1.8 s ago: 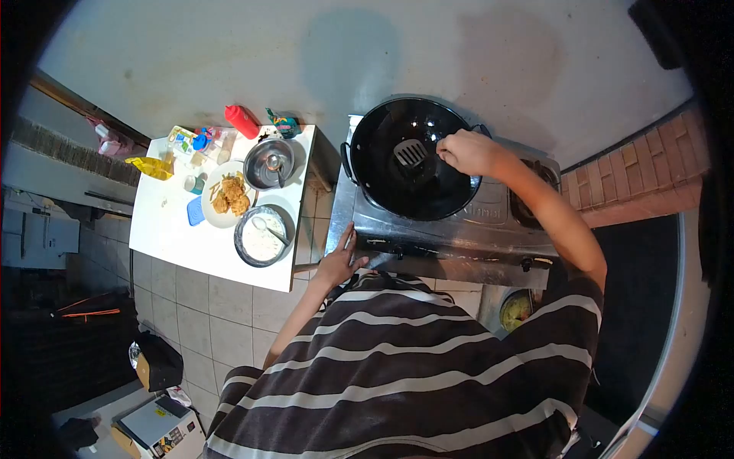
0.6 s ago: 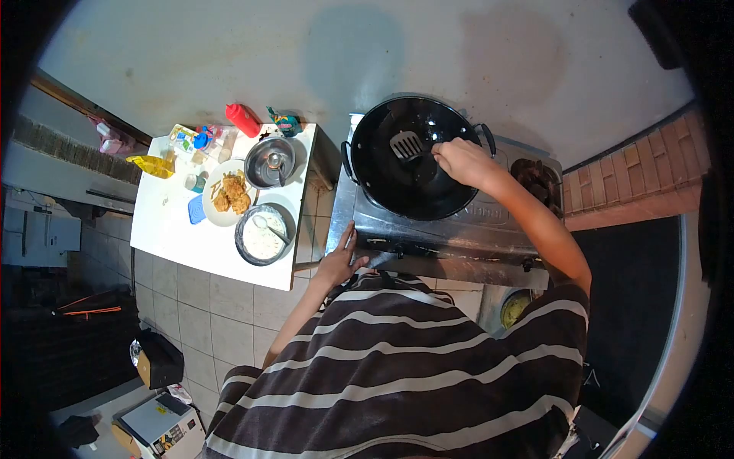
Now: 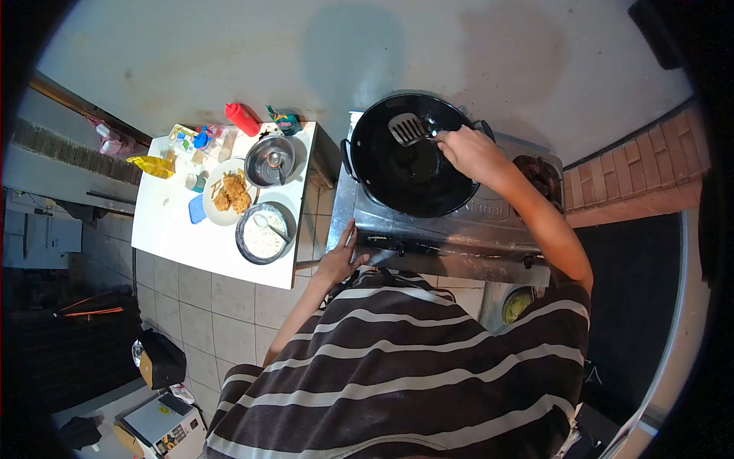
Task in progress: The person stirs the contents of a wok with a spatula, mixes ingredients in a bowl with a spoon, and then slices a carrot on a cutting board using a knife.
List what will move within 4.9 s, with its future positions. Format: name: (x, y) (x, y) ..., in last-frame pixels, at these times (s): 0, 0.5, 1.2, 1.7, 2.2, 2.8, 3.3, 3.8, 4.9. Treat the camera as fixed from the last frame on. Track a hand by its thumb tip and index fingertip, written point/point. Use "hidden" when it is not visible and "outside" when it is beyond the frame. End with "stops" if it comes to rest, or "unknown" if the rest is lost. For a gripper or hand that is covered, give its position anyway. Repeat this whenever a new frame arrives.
slotted metal spatula: (424, 135) (447, 170) (443, 172) (431, 180) (421, 189) (423, 199) (402, 212) (451, 175) (446, 207)
right hand: (441, 142)/(443, 141) (465, 170)/(463, 167) (467, 194)/(461, 177) (457, 203)/(452, 185) (450, 219)/(442, 196) (461, 260)/(450, 215) (453, 267)/(435, 232) (489, 232)/(483, 195) (478, 238)/(473, 215)

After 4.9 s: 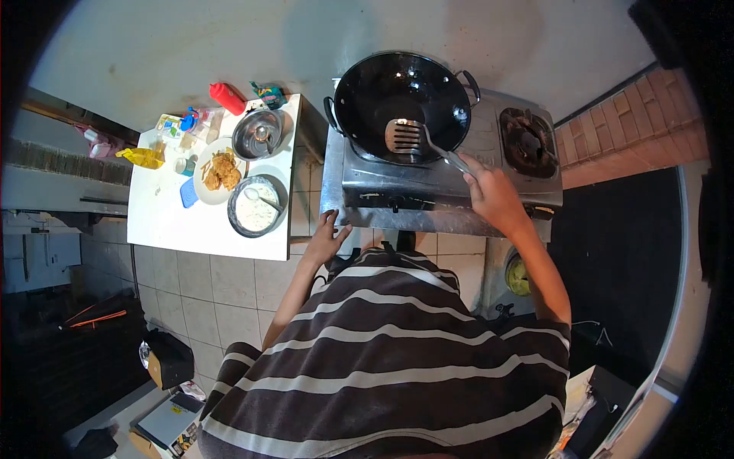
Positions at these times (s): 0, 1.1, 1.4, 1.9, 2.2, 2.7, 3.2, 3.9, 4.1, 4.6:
slotted metal spatula: (434, 146) (408, 155) (423, 137) (414, 149) (412, 153) (410, 158) (414, 151) (439, 120) (430, 124) (428, 125)
left hand: (350, 224)/(335, 209) (346, 218)/(333, 205) (346, 216)/(333, 203) (338, 205)/(331, 198) (378, 171)/(372, 151) (392, 162)/(389, 131) (362, 169)/(353, 164) (307, 219)/(311, 212) (310, 227)/(313, 227) (316, 227)/(319, 228)
right hand: (471, 175)/(463, 152) (456, 191)/(447, 162) (462, 175)/(456, 149) (448, 197)/(446, 168) (445, 210)/(445, 175) (442, 214)/(443, 178) (449, 208)/(445, 176) (462, 137)/(453, 135) (454, 129)/(446, 129) (451, 126)/(452, 120)

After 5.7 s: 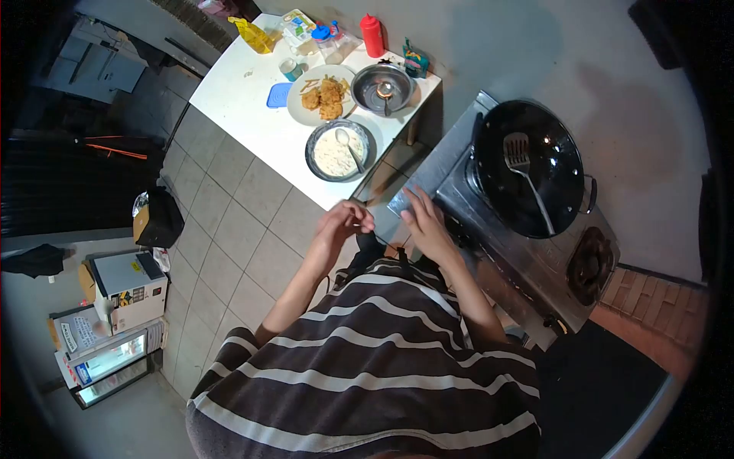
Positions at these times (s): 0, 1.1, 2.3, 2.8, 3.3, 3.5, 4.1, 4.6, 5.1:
left hand: (351, 207)/(368, 210) (293, 180)/(299, 184) (294, 180)/(301, 185) (295, 177)/(303, 182) (293, 180)/(301, 186) (294, 181)/(302, 186) (305, 173)/(314, 183) (429, 340)/(441, 350) (388, 456)/(385, 456)
right hand: (402, 211)/(404, 185) (365, 166)/(375, 159) (373, 160)/(370, 156) (365, 165)/(364, 163) (364, 164)/(363, 161) (365, 165)/(362, 162) (368, 172)/(381, 161) (403, 340)/(434, 339) (353, 455)/(356, 452)

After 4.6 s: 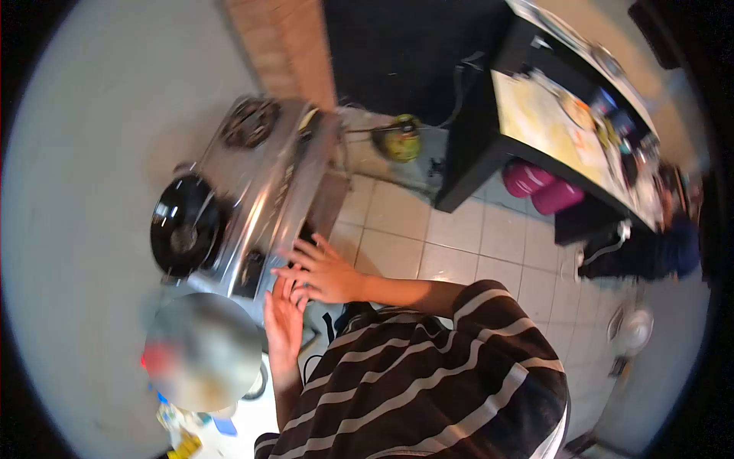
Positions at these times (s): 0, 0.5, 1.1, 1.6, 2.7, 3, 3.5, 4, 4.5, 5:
long kitchen knife: hidden (605, 158) (605, 158) (605, 158) (604, 152) (604, 159) (604, 161) (606, 142) (606, 136) (606, 136)
left hand: (264, 289)/(289, 265) (491, 223)/(489, 228) (537, 114)/(538, 125) (561, 119)/(561, 126) (572, 129)/(568, 125) (574, 130)/(572, 122) (579, 140)/(581, 132) (584, 140)/(583, 130) stops
right hand: (302, 300)/(277, 278) (535, 248)/(531, 245) (574, 169)/(570, 166) (598, 164)/(597, 162) (608, 172)/(611, 166) (609, 174)/(610, 170) (608, 171)/(605, 172) (612, 158)/(614, 153) (591, 122)/(593, 118) (594, 123)/(593, 119)

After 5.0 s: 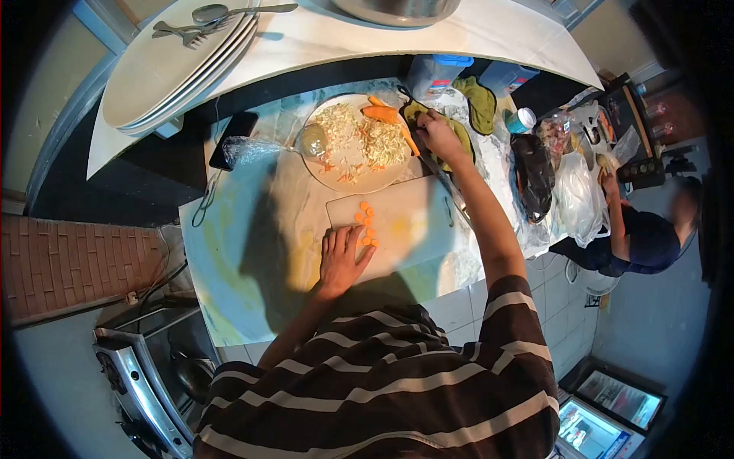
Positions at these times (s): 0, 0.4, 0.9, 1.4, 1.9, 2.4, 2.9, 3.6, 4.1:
green cloth with black trim: (446, 131) (438, 132) (438, 130) (439, 132) (434, 132) (434, 135) (453, 147) (461, 137) (468, 137)
right hand: (422, 130)/(421, 119) (430, 122)/(427, 117) (430, 122)/(429, 119) (435, 134)/(436, 127) (434, 120)/(438, 114) (432, 116)/(435, 114) (473, 105)/(479, 107) (430, 131)/(431, 132) (470, 160)/(455, 153)

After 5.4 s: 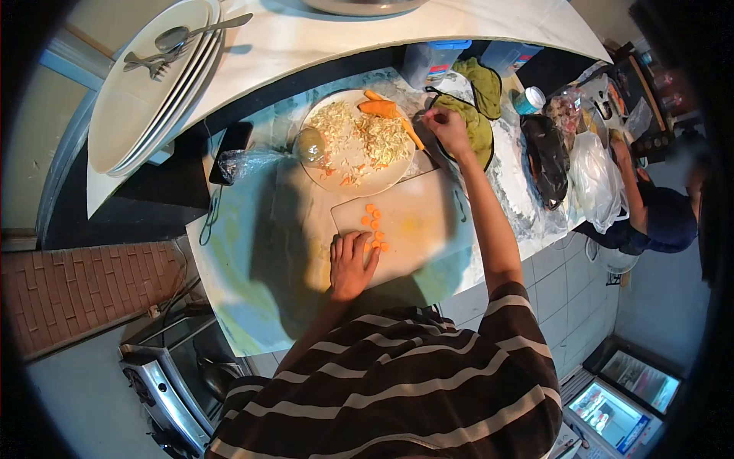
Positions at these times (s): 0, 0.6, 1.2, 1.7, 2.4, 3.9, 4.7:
long kitchen knife: (454, 172) (454, 172) (454, 172) (463, 191) (467, 222) (444, 218) (433, 239)
round carrot slice: hidden hidden hidden hidden hidden (358, 245) (410, 234)
left hand: (378, 249)/(370, 231) (377, 249)/(369, 231) (378, 249)/(367, 228) (373, 251)/(358, 227) (370, 207)/(361, 203) (361, 244)/(357, 238) (412, 235)/(413, 229)
right hand: (425, 117)/(425, 115) (417, 122)/(416, 116) (443, 134)/(437, 125) (482, 227)/(488, 213) (482, 257)/(487, 253) (453, 249)/(455, 255) (444, 269)/(444, 276)

